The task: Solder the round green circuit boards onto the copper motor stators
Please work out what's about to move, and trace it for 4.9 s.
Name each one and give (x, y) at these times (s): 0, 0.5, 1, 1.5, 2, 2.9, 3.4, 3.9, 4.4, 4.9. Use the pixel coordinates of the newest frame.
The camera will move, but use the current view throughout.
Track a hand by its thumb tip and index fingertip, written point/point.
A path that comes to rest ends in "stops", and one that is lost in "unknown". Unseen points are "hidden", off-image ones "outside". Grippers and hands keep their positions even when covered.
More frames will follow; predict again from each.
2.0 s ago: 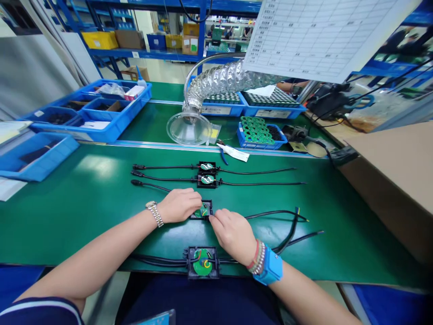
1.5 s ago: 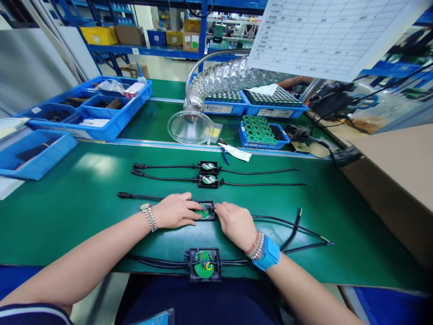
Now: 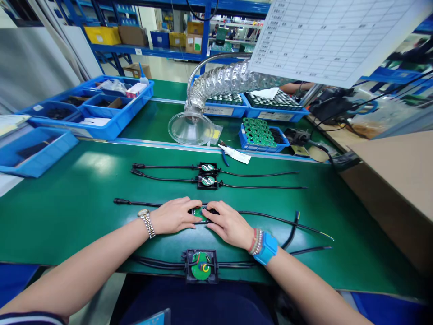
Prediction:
black housing with green circuit board and cables: (202, 215) (200, 216) (198, 214) (199, 214) (198, 213) (201, 215) (200, 237) stops
black housing with green circuit board and cables: (207, 182) (207, 182) (207, 182) (207, 182) (207, 182) (207, 182) (207, 182) (204, 195) (206, 199) (206, 200)
left hand: (195, 228)/(200, 221) (189, 219)/(198, 211) (187, 206)/(185, 213) (189, 212)/(188, 214) (187, 212)/(185, 217) (187, 213)/(187, 215) (184, 235)/(182, 237) (189, 198)/(191, 195) (196, 192)/(195, 196) (202, 203)/(202, 203)
right hand: (209, 224)/(202, 213) (203, 225)/(198, 216) (203, 225)/(198, 216) (203, 225)/(198, 215) (201, 223)/(194, 213) (219, 220)/(214, 215) (218, 236)/(216, 237) (223, 193)/(221, 195) (231, 194)/(226, 193) (218, 212)/(215, 209)

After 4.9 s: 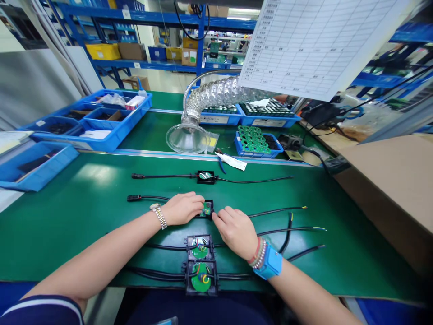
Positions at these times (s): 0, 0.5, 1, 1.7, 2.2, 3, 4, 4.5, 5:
left hand: (201, 211)/(200, 211) (197, 223)/(202, 216) (197, 222)/(202, 216) (197, 222)/(202, 216) (197, 222)/(201, 217) (189, 206)/(189, 208) (188, 209)/(190, 211) stops
right hand: (216, 220)/(214, 217) (219, 217)/(210, 213) (214, 211)/(210, 207) (220, 210)/(217, 213) (211, 218)/(205, 209) (204, 219)/(200, 213) (203, 219)/(194, 206) (202, 220)/(194, 211) (200, 221)/(197, 208)

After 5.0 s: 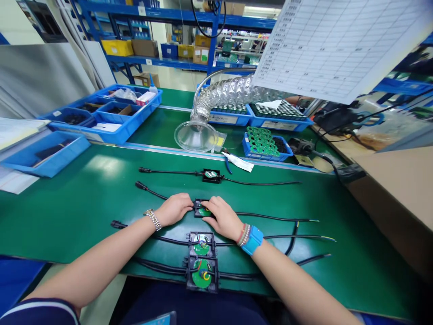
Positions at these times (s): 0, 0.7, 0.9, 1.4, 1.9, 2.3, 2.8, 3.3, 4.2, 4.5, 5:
black housing with green circuit board and cables: (203, 209) (205, 209) (206, 209) (205, 236) (203, 241) stops
black housing with green circuit board and cables: (212, 175) (212, 175) (212, 175) (212, 175) (212, 176) (207, 205) (210, 211) (210, 211) (210, 214) (209, 211) (209, 210)
left hand: (192, 208)/(192, 209) (193, 218)/(199, 201) (200, 219)/(207, 209) (194, 246)/(205, 229) (197, 177)/(201, 172) (195, 202)/(196, 197) (203, 212)/(198, 216) (204, 214)/(204, 212) (199, 222)/(207, 219) (199, 219)/(206, 218) (200, 219)/(205, 216)
right hand: (203, 218)/(201, 205) (222, 218)/(217, 203) (220, 212)/(217, 211) (225, 239)/(219, 238) (227, 184)/(225, 181) (227, 200)/(224, 201) (228, 209)/(226, 212) (223, 221)/(224, 224) (221, 212)/(218, 214) (220, 208)/(216, 209) (221, 214)/(222, 217)

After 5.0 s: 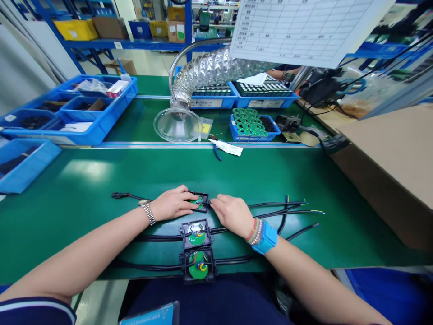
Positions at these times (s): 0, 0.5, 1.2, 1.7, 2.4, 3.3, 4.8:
left hand: (192, 213)/(197, 208) (193, 212)/(198, 208) (193, 212)/(197, 208) (194, 212)/(195, 210) (181, 200)/(182, 201) (183, 199)/(179, 204) (185, 209)/(192, 197)
right hand: (212, 204)/(213, 206) (214, 207)/(212, 209) (200, 213)/(197, 201) (197, 212)/(192, 204) (200, 212)/(194, 205) (198, 211)/(190, 201) (211, 202)/(208, 201)

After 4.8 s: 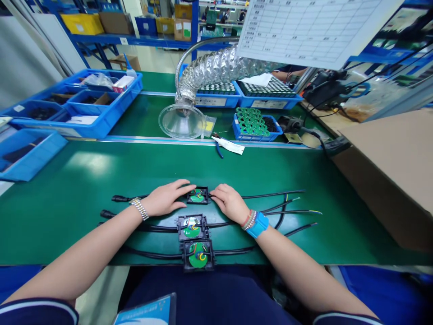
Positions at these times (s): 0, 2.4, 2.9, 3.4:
black housing with green circuit board and cables: (198, 195) outside outside hidden
stack of black housings with boards and cables: (198, 255) outside outside outside
left hand: (187, 202)/(194, 191) outside outside outside

